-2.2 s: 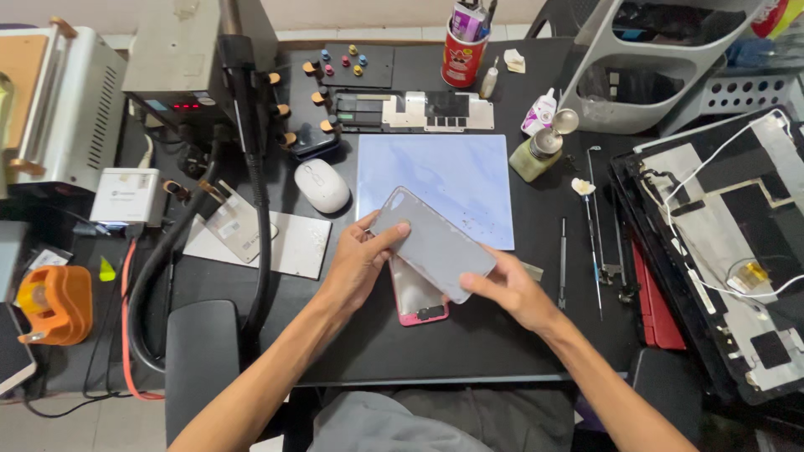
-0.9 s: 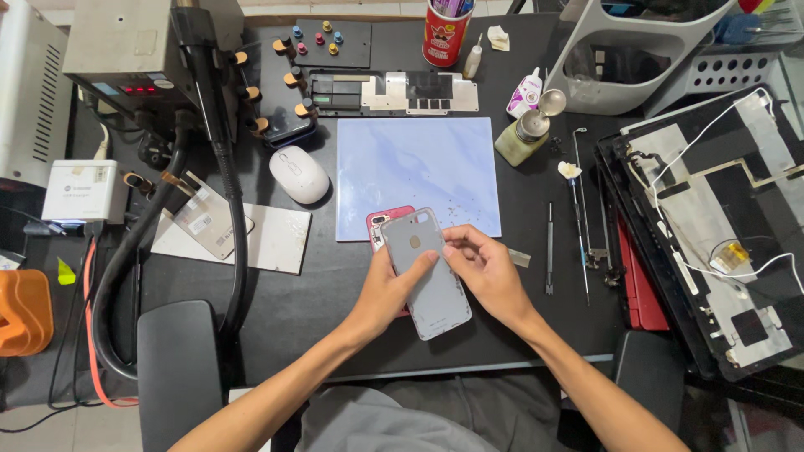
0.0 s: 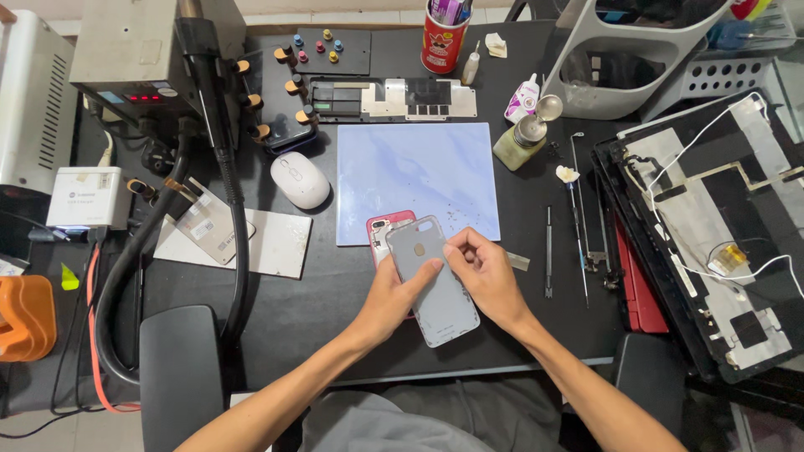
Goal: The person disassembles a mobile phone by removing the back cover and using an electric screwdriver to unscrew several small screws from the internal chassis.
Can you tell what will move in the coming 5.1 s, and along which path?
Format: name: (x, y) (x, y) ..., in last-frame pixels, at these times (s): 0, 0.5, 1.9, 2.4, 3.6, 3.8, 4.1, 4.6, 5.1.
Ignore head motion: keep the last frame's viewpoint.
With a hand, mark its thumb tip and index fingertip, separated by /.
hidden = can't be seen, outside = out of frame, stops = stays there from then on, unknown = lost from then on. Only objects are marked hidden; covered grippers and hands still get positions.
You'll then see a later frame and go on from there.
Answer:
right hand: (446, 250)/(446, 260) (445, 250)/(449, 257) (446, 253)/(438, 249) (457, 238)/(448, 253) (453, 236)/(464, 252) (465, 232)/(466, 246) (483, 226)/(486, 229) (453, 253)/(444, 237) (448, 235)/(439, 250)

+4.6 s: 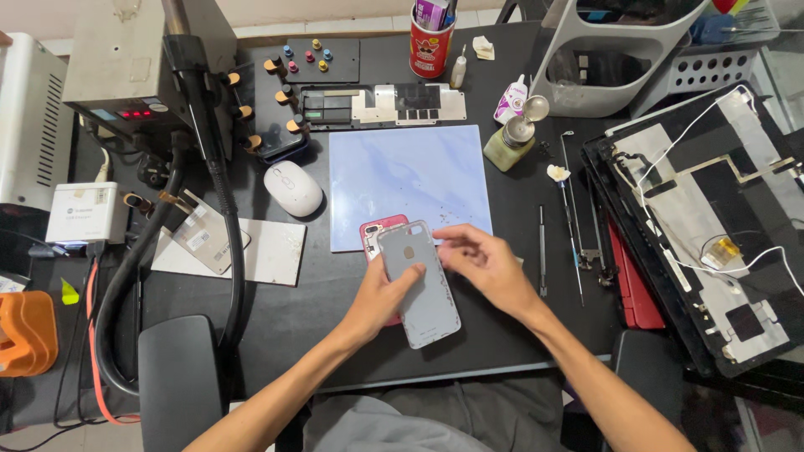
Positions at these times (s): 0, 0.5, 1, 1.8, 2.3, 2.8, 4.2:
gray phone back cover: (420, 285) (428, 292) (431, 295) (432, 292) (429, 293) (426, 294) (434, 297)
left hand: (420, 267)/(425, 256) (429, 274)/(432, 260) (431, 277)/(435, 263) (430, 276)/(433, 263) (429, 276)/(431, 260) (427, 277)/(432, 259) (432, 280)/(436, 269)
right hand: (446, 256)/(437, 240) (440, 238)/(433, 254) (441, 236)/(441, 259) (440, 248)/(433, 253) (440, 253)/(430, 254) (445, 247)/(430, 241) (440, 248)/(433, 252)

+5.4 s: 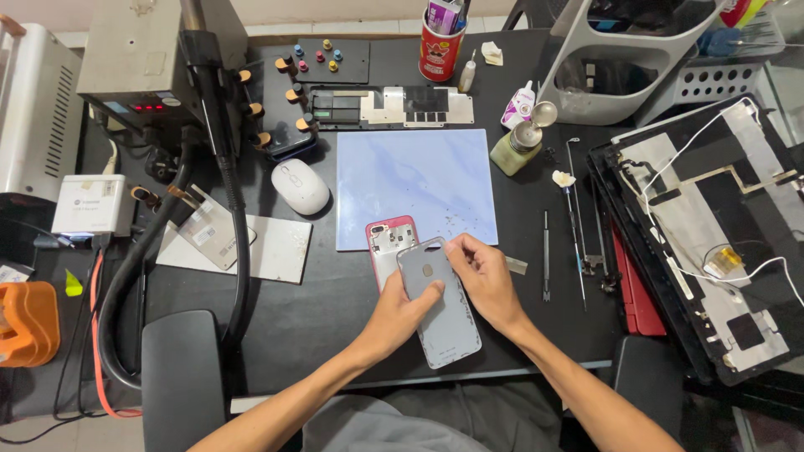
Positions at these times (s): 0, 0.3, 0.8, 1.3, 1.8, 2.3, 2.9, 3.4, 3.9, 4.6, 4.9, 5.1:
gray phone back cover: (438, 303) (438, 302) (438, 303) (439, 303) (442, 305) (438, 302) (439, 304) (408, 299) (408, 292) (429, 296) (433, 302) (436, 309)
left hand: (440, 285)/(442, 270) (440, 285)/(441, 270) (439, 286)/(440, 271) (440, 285)/(443, 270) (442, 287)/(444, 275) (440, 283)/(442, 269) (442, 287)/(442, 272) (425, 288)/(423, 265) (421, 279)/(424, 271) (435, 286)/(433, 271) (437, 277)/(439, 261) (435, 275)/(439, 260)
right hand: (447, 249)/(446, 265) (450, 257)/(443, 262) (450, 256)/(440, 263) (451, 245)/(450, 265) (450, 249)/(447, 263) (449, 254)/(444, 257) (449, 249)/(450, 254) (450, 262)/(460, 262) (465, 244)/(478, 251) (455, 255)/(444, 246) (451, 255)/(442, 254) (444, 254)/(440, 262)

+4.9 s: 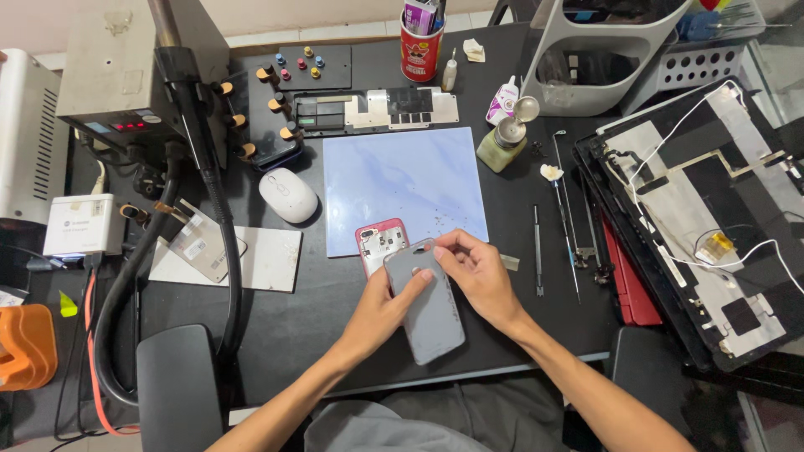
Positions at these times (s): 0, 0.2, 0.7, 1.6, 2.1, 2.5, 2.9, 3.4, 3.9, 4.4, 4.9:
gray phone back cover: (425, 301) (427, 309) (428, 312) (417, 317) (411, 317) (396, 325) (362, 350) (397, 307) (398, 312) (404, 316) (405, 322)
left hand: (426, 277)/(428, 261) (423, 275)/(428, 259) (425, 275)/(431, 267) (423, 280)/(427, 273) (423, 281)/(421, 276) (414, 294)/(414, 285) (395, 328)/(397, 308) (404, 275)/(415, 266) (409, 278)/(417, 273) (418, 280)/(424, 277) (422, 285)/(425, 282)
right hand: (439, 254)/(431, 254) (433, 253)/(429, 261) (446, 243)/(429, 261) (440, 245)/(445, 264) (431, 263)/(430, 262) (436, 275)/(437, 271) (430, 308)/(426, 302) (460, 225)/(476, 232) (453, 241)/(450, 231) (435, 260)/(429, 261) (432, 259)/(437, 269)

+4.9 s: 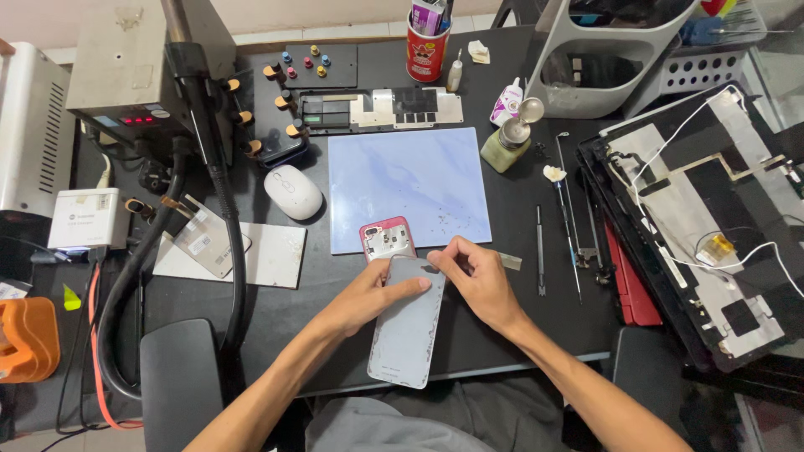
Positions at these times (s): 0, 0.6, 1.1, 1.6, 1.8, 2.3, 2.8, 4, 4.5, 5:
gray phone back cover: (407, 321) (419, 320) (491, 272) (553, 248) (563, 254) (541, 269) (457, 298) (384, 210) (376, 205) (372, 206)
blue electric screwdriver: (707, 28) (707, 28) (707, 28) (694, 23) (700, 20) outside (715, 122) (479, 287) (480, 278) (481, 275)
left hand: (424, 285)/(428, 282) (441, 286)/(443, 285) (508, 233)/(511, 249) (559, 234)/(560, 197) (567, 240)/(571, 202) (533, 257)/(549, 242) (466, 315)/(464, 254) (377, 222)/(391, 222) (372, 221)/(385, 218) (369, 218)/(382, 218)
right hand: (434, 259)/(440, 269) (468, 232)/(474, 248) (718, 47)/(753, 40) (676, 31)/(715, 22) (684, 24)/(721, 16) outside outside/(785, 70) (465, 289)/(452, 258) (470, 295)/(464, 242) (469, 289)/(470, 249)

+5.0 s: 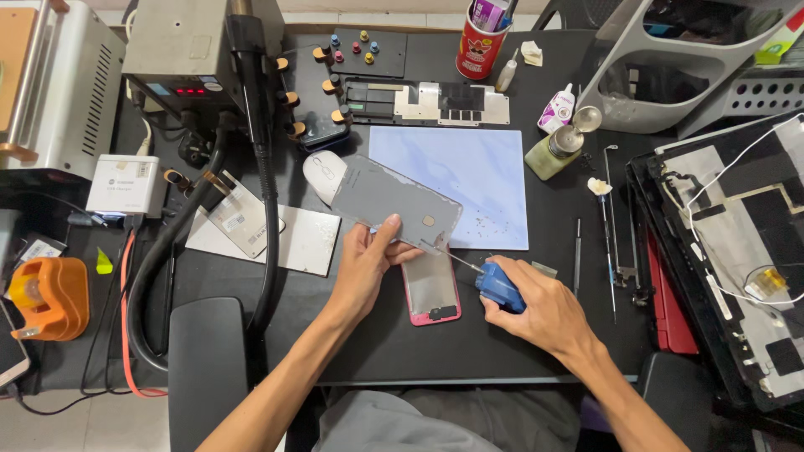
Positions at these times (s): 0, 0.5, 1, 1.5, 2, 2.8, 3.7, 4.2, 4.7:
gray phone back cover: (396, 205) (394, 206) (389, 205) (380, 198) (378, 199) (377, 197) (380, 200) (401, 212) (397, 212)
left hand: (392, 217)/(405, 218) (390, 218)/(405, 215) (385, 217)/(395, 211) (378, 213)/(386, 212) (376, 213)/(385, 210) (375, 212)/(384, 208) (376, 213)/(385, 205) (397, 223)/(409, 219) (374, 216)/(408, 217)

